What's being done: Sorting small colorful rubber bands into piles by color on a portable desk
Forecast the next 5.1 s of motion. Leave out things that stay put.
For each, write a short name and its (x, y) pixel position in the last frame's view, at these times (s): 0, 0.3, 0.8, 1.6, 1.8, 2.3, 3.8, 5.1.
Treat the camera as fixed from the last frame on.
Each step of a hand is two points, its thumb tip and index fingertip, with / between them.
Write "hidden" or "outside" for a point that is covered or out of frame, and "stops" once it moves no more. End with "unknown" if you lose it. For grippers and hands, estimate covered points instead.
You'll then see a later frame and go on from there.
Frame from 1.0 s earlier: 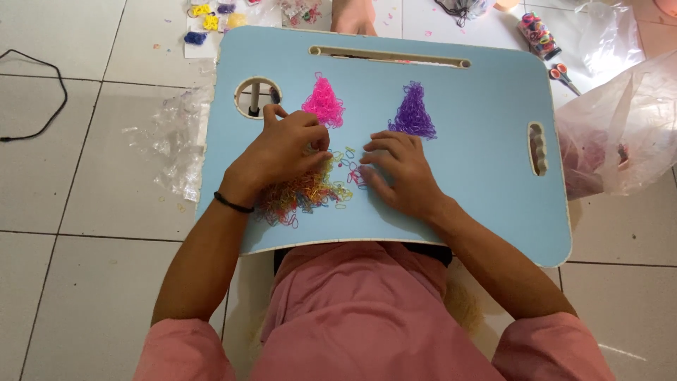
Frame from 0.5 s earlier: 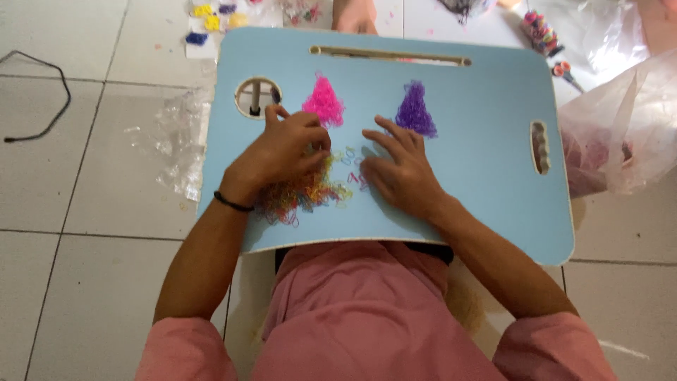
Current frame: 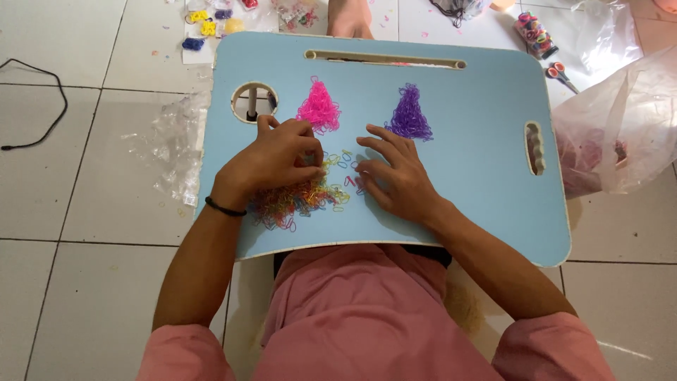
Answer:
left hand: (318, 172)/(315, 167) (319, 169)/(316, 164) (338, 165)/(341, 164) (345, 162)/(359, 163) (349, 157)/(355, 162) (341, 157)/(339, 157) (319, 165)/(316, 160) (334, 169)/(330, 167)
right hand: (357, 173)/(355, 171) (360, 172)/(357, 171) (350, 182)/(348, 172) (370, 163)/(367, 168) (364, 166)/(362, 169) (355, 183)/(351, 173) stops

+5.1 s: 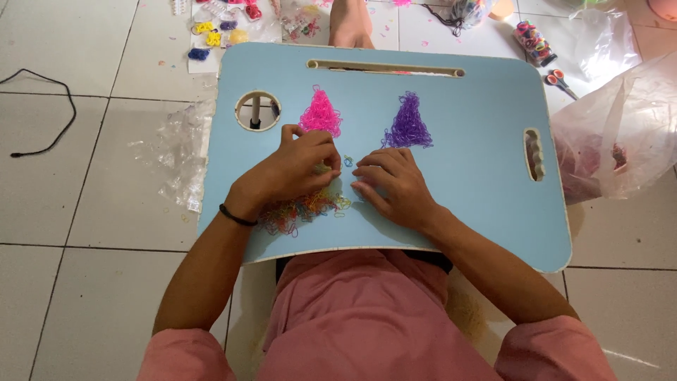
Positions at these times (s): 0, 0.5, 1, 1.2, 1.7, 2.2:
small red rubber band: hidden hidden hidden (340, 167) (361, 171) (364, 176)
left hand: (335, 173)/(331, 172) (322, 166)/(314, 167) (323, 169)/(316, 168) (332, 167)/(327, 166) (344, 168)/(340, 166) (323, 159)/(326, 152)
right hand: (357, 183)/(353, 173) (357, 181)/(355, 172) (357, 182)/(354, 174) (357, 183)/(354, 173) (365, 173)/(364, 173) (367, 170)/(368, 167)

